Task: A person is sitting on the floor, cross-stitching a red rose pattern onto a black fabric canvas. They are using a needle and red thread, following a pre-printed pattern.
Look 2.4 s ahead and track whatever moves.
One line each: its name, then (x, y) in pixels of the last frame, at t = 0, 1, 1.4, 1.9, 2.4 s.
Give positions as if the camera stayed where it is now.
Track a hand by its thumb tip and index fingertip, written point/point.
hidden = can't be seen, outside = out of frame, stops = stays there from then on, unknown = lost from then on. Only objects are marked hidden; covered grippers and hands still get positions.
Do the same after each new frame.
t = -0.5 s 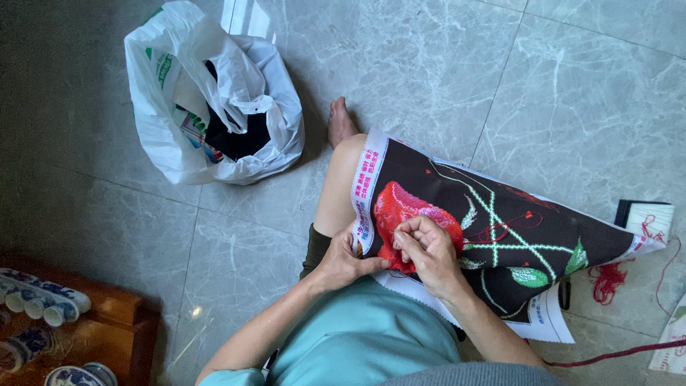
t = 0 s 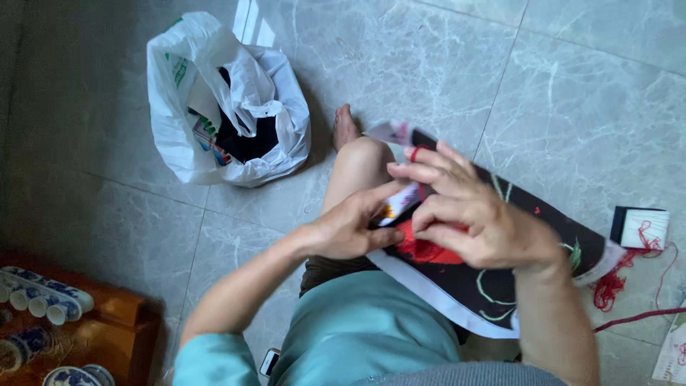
black cross-stitch canvas with red rose: (477, 241) (376, 337) (384, 271) (369, 255) (365, 262)
needle with red thread: (414, 161) hidden hidden (599, 299) (637, 261)
left hand: (407, 235)/(422, 208) (450, 234)/(466, 217) (471, 201)/(517, 184) (394, 194)/(374, 145) (427, 287)/(432, 290)
right hand: (417, 234)/(412, 234) (523, 372)/(525, 373) (485, 245)/(485, 240) (654, 324)/(655, 323) outside/(685, 274)

